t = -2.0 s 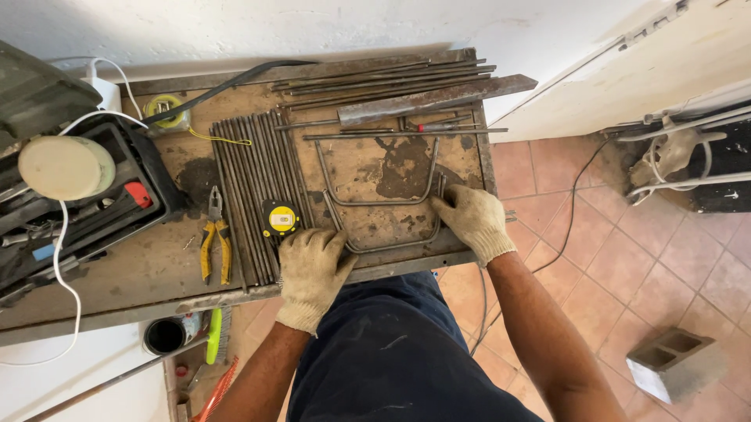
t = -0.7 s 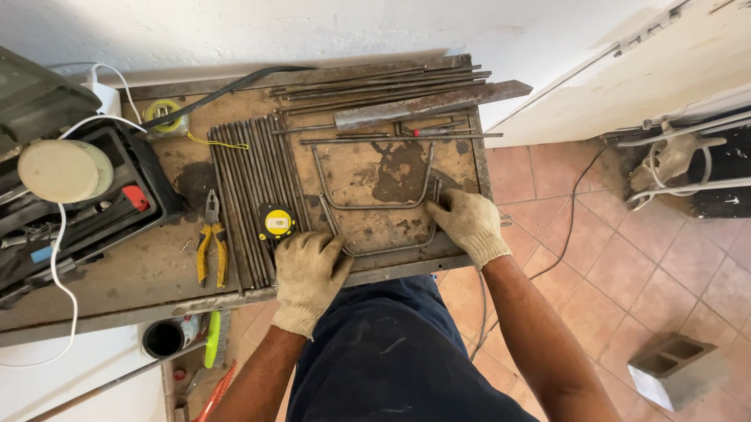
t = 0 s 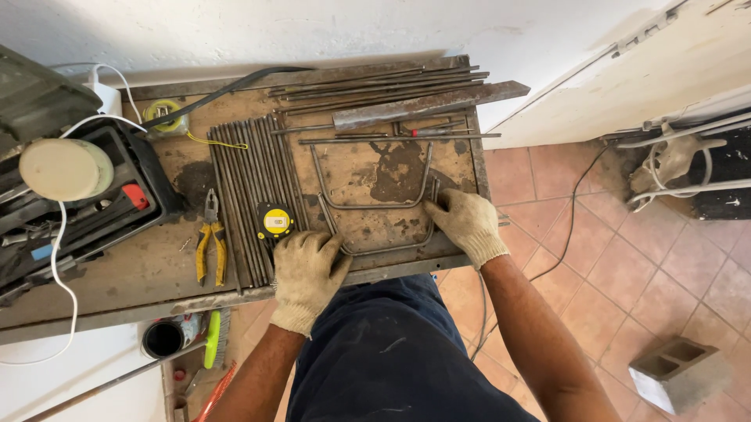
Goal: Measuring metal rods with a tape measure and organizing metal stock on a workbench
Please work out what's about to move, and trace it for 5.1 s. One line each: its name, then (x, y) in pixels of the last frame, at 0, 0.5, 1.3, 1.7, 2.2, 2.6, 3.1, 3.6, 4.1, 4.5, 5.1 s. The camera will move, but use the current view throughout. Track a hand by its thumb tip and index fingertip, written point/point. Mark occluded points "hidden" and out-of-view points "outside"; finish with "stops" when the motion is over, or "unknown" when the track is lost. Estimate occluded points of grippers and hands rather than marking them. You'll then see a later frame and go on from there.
U-shaped bent metal rod: (388, 249) (387, 247) (380, 233) (382, 236) (382, 236) (381, 238) (381, 238) (381, 241) (383, 250) stops
left hand: (350, 258)/(344, 237) (349, 256)/(334, 231) (327, 231)/(321, 230) (331, 231)/(325, 232) (328, 226)/(325, 225) (330, 226)/(328, 224) (330, 227)/(327, 225) (331, 227)/(319, 209) (332, 230)/(315, 206) (332, 230)/(315, 205) (359, 269)/(351, 252)
right hand: (424, 205)/(441, 211) (426, 207)/(441, 210) (438, 210)/(439, 199) (435, 220)/(436, 196) (434, 220)/(436, 197) (430, 221)/(432, 198) (430, 220)/(432, 197) (433, 216)/(435, 196) (416, 220)/(436, 219) (418, 208)/(438, 212) (421, 245)/(423, 225)

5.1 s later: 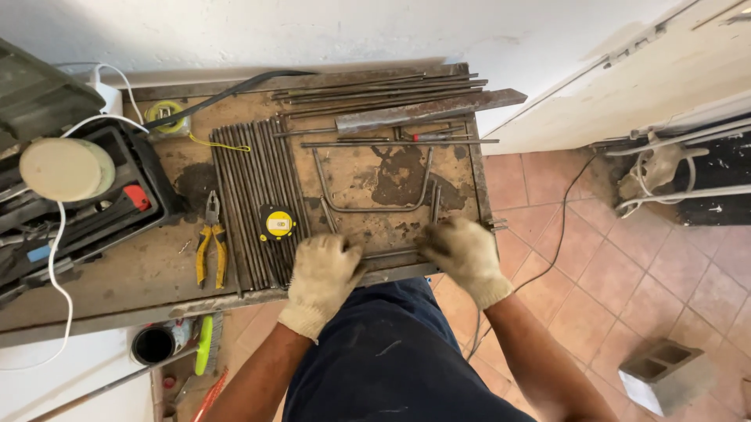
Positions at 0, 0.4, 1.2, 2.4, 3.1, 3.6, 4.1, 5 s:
U-shaped bent metal rod: (388, 252) (386, 254) (384, 253) (383, 254) (385, 252) (386, 250) (380, 255) (372, 256)
U-shaped bent metal rod: (388, 254) (386, 257) (384, 255) (384, 255) (386, 253) (388, 252) (380, 257) (371, 257)
left hand: (361, 274)/(353, 257) (362, 263)/(357, 251) (365, 262)/(357, 252) (356, 263)/(351, 252) (350, 258)/(361, 241) (357, 255)/(354, 248) (352, 264)/(352, 252) (342, 264)/(333, 238)
right hand: (423, 251)/(424, 231) (416, 251)/(414, 247) (410, 254)/(407, 240) (411, 254)/(410, 242) (405, 258)/(408, 262) (419, 251)/(417, 241) (411, 256)/(406, 245) (404, 258)/(404, 244)

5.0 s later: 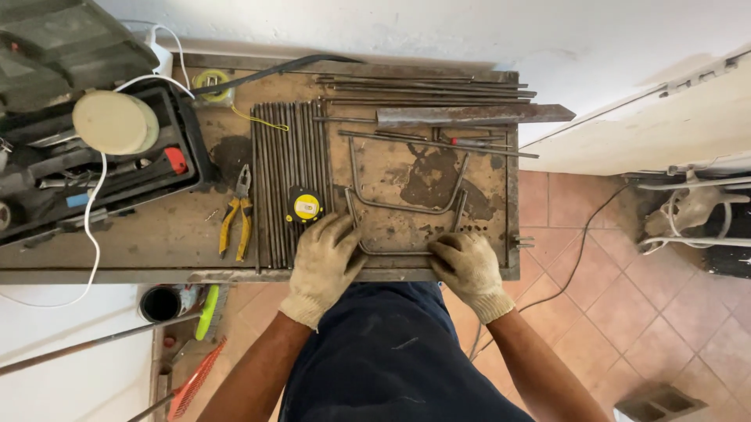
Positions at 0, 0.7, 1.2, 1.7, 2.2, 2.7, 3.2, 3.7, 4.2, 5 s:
U-shaped bent metal rod: (397, 253) (397, 253) (405, 254) (403, 254) (422, 224) (422, 227) (418, 226) (414, 223) (419, 245) (411, 262)
U-shaped bent metal rod: (397, 254) (397, 254) (405, 255) (403, 255) (422, 223) (422, 222) (418, 222) (414, 220) stops
left hand: (366, 257)/(362, 230) (369, 262)/(362, 241) (370, 264)/(362, 243) (368, 219)/(345, 186) (368, 209)/(359, 190) (375, 211)/(370, 205) (373, 212)/(365, 209) (373, 225)/(365, 201) (375, 245)/(358, 198) (374, 251)/(369, 197)
right hand: (428, 260)/(430, 246) (427, 258)/(429, 244) (451, 244)/(460, 228) (443, 216)/(473, 183) (475, 212)/(488, 201) (470, 217)/(478, 202) (463, 222)/(470, 206) (461, 228)/(471, 205) (468, 246)/(481, 205) (476, 230)/(478, 198)

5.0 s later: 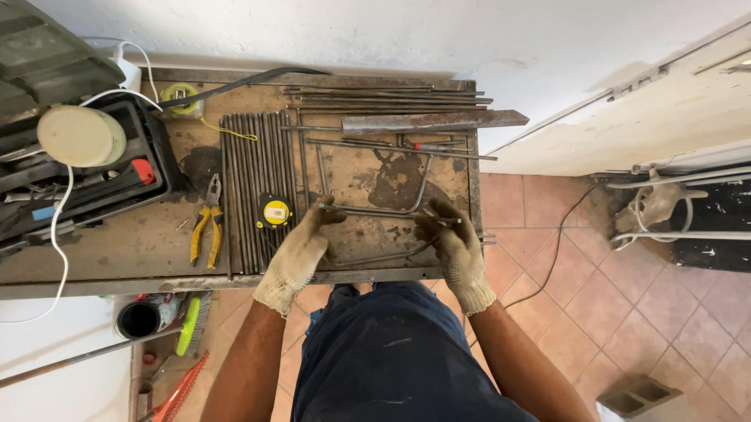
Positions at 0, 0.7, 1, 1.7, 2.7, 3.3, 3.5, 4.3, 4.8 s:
U-shaped bent metal rod: (375, 259) (383, 255) (384, 265) (379, 260) (375, 253) (379, 231) (379, 217) (383, 210) (392, 210)
U-shaped bent metal rod: (375, 215) (377, 214) (379, 216) (378, 213) (378, 243) (379, 229) (379, 214) (383, 208) (395, 207)
U-shaped bent metal rod: (371, 209) (371, 209) (371, 209) (371, 209) (371, 209) (371, 209) (371, 209) (383, 204) (395, 205)
left hand: (339, 249)/(334, 198) (347, 264)/(342, 264) (339, 269)/(337, 263) (347, 246)/(334, 252) (334, 225)/(329, 236) (347, 198)/(329, 192) (338, 185)/(321, 177) (342, 173)/(320, 170) (391, 212)/(388, 209)
right hand: (436, 227)/(437, 196) (437, 212)/(427, 202) (433, 210)/(429, 205) (429, 209)/(434, 207) (425, 246)/(414, 234) (424, 207)/(430, 207) (422, 186)/(434, 190) (431, 176)/(446, 178) (443, 160)/(453, 149)

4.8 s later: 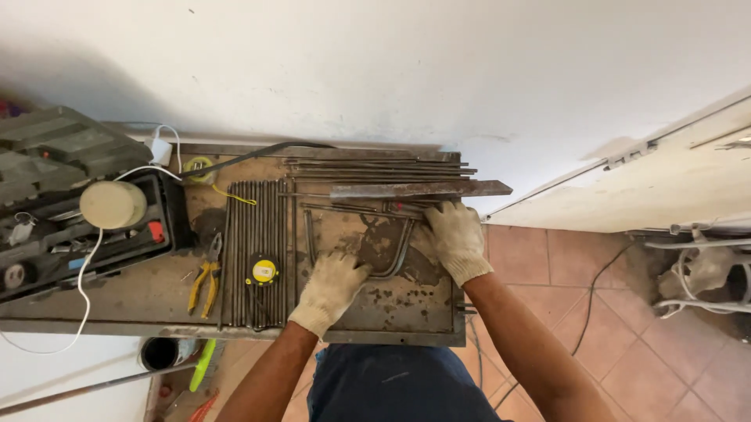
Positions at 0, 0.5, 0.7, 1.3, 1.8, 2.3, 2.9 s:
U-shaped bent metal rod: (366, 277) (361, 275) (369, 260) (356, 258) stops
U-shaped bent metal rod: (368, 274) (363, 272) (370, 257) (356, 256) stops
U-shaped bent metal rod: (370, 272) (365, 271) (371, 255) (356, 253) stops
straight metal rod: (387, 213) (383, 207) (404, 205) (418, 303) (433, 309) (440, 312) (405, 315)
left hand: (364, 279)/(362, 276) (359, 275)/(358, 272) (361, 263)/(361, 260) (397, 315)/(391, 289) (421, 316)/(413, 310) (410, 318)/(405, 304) (288, 286)/(241, 272)
right hand: (420, 230)/(430, 220) (429, 231)/(436, 217) (456, 236)/(462, 225) (476, 317)/(478, 302) (481, 315)/(481, 302) (570, 295)/(572, 281) (470, 308)/(481, 273)

